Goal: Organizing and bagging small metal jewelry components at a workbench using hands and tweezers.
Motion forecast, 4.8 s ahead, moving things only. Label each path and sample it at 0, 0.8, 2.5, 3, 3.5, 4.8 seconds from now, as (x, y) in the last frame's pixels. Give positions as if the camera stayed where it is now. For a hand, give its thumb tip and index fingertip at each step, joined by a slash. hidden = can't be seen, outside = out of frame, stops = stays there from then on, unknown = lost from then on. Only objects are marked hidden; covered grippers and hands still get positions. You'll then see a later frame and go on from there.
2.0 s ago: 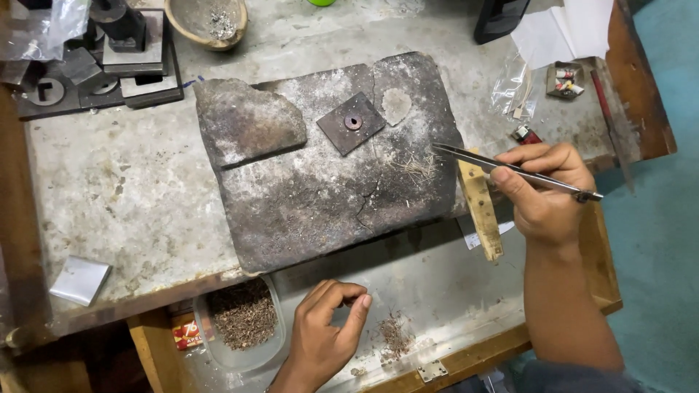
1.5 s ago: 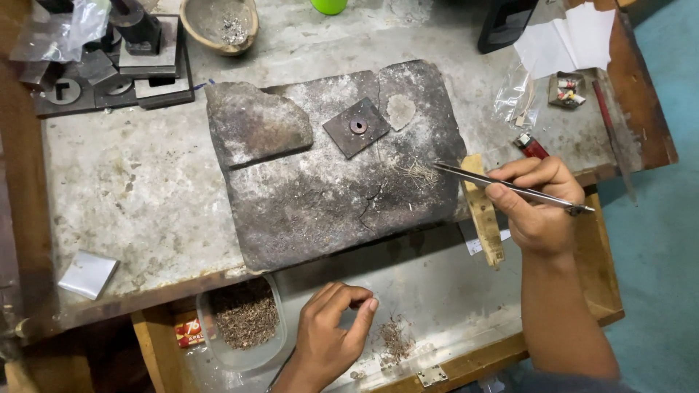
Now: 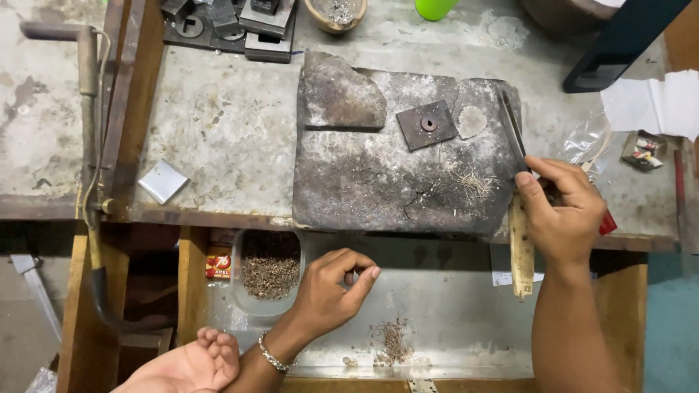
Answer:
small pile of loose metal links: (391, 342) (381, 357) hidden hidden hidden hidden
left hand: (375, 270)/(373, 274) (371, 278)/(371, 281) (174, 349)/(183, 335) (180, 343)/(226, 342) outside/(267, 328) outside/(308, 331)
right hand: (523, 171)/(532, 158) (382, 349)/(359, 330) (395, 347)/(374, 340) (394, 343)/(376, 338) (390, 340)/(382, 337) (389, 316)/(378, 305)

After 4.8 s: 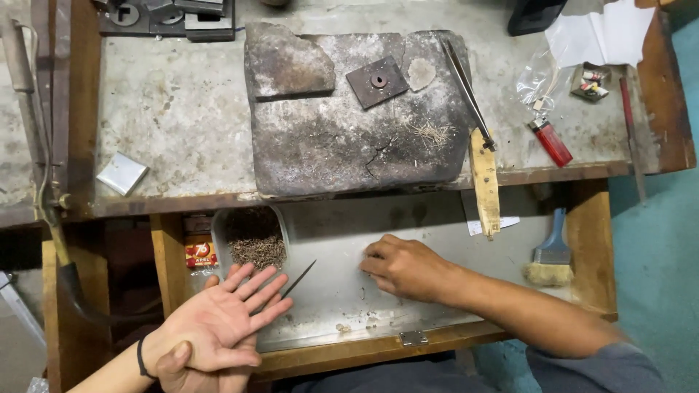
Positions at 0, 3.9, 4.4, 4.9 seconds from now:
left hand: (266, 364)/(294, 298) (269, 341)/(293, 339) (279, 327)/(290, 292) (287, 332)/(296, 298)
right hand: (375, 277)/(363, 267) (259, 318)/(268, 318) (376, 308)/(351, 305) (388, 333)/(347, 337)

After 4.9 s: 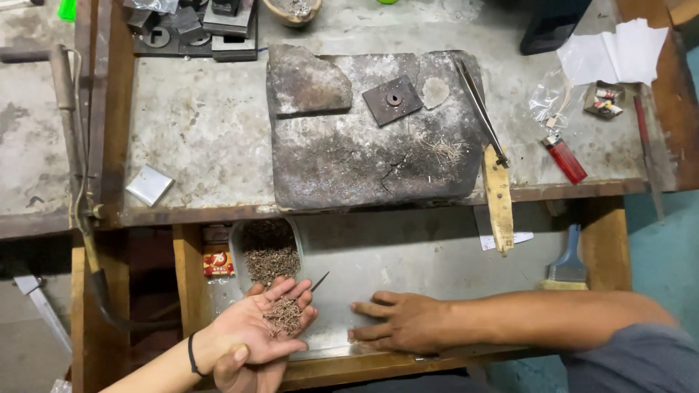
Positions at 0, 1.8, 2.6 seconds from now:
small pile of loose metal links: (283, 317) (279, 335) (215, 341)
left hand: (300, 344)/(309, 310) (241, 363)/(261, 293) (168, 380)/(188, 310)
right hand: (400, 349)/(359, 351) (291, 334)/(276, 319) (294, 354)/(272, 353)

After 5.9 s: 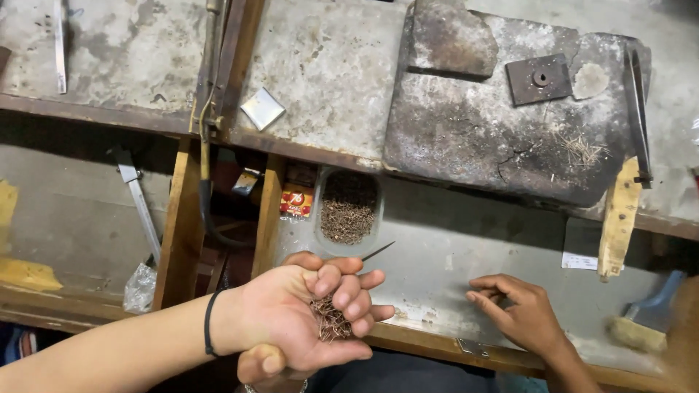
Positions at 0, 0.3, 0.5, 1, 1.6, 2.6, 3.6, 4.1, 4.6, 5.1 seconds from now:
clear plastic tub of metal links: (347, 211) (347, 211) (347, 211) (347, 211) (347, 211) (347, 211) (354, 218) (363, 256) (465, 149) (482, 136)
small pile of loose metal links: (331, 319) (270, 301) (200, 268) hidden hidden hidden hidden hidden hidden hidden
left hand: (335, 256)/(381, 285) (300, 326)/(319, 273) (224, 280)/(231, 259) (350, 191)/(338, 175) (349, 156)/(338, 154) (350, 164)/(345, 158) (332, 206)/(312, 214) (344, 217)/(313, 228) (438, 153)/(408, 93) (456, 153)/(434, 75)
right hand: (472, 299)/(472, 288) (472, 296)/(471, 285) (483, 300)/(482, 287) (566, 306)/(563, 293) (696, 196)/outside (675, 197)/(691, 207) (673, 200)/(690, 207) (670, 199)/(685, 211) (667, 196)/(683, 206) (681, 200)/(680, 207)

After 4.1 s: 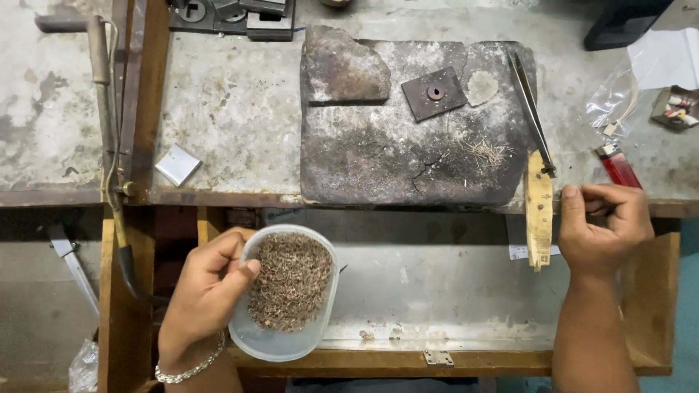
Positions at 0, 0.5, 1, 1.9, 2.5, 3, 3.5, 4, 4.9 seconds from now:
clear plastic tub of metal links: (284, 293) (342, 179) (349, 165) (379, 195) (389, 208) (395, 213) (400, 225) (401, 227) (399, 233)
left hand: (258, 257)/(228, 275) (309, 190)/(276, 135) (318, 189)/(292, 116) (350, 206)/(335, 129) (357, 209)/(353, 139) (368, 215)/(363, 148) (378, 220)/(379, 163) (378, 219)/(377, 164) (376, 229)/(372, 168)
right hand: (574, 181)/(588, 190) (571, 178)/(585, 186) (581, 181)/(584, 187) (394, 197)/(397, 182) (383, 200)/(388, 195) (386, 208)/(389, 195) (396, 226)/(407, 230) (388, 229)/(404, 232) (398, 237)/(404, 236)

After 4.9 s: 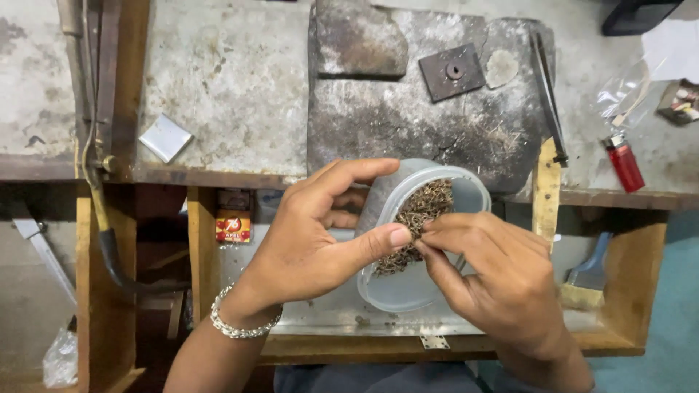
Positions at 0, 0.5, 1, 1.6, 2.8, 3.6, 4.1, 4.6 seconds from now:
clear plastic tub of metal links: (423, 235) (392, 244) (387, 233) (417, 254) (415, 244) (416, 247) (418, 257) (419, 265)
left hand: (405, 232)/(398, 164) (355, 228)/(353, 178) (340, 223)/(341, 179) (351, 238)/(416, 241) (362, 216)/(418, 225) (362, 221)/(419, 234) (367, 243)/(413, 248) (366, 264)/(408, 254)
right hand: (419, 238)/(427, 238) (398, 249)/(388, 245) (409, 242)/(408, 230) (440, 230)/(437, 210) (412, 256)/(420, 262) (426, 245)/(409, 248) (417, 248)/(412, 244) (408, 282)/(394, 275)

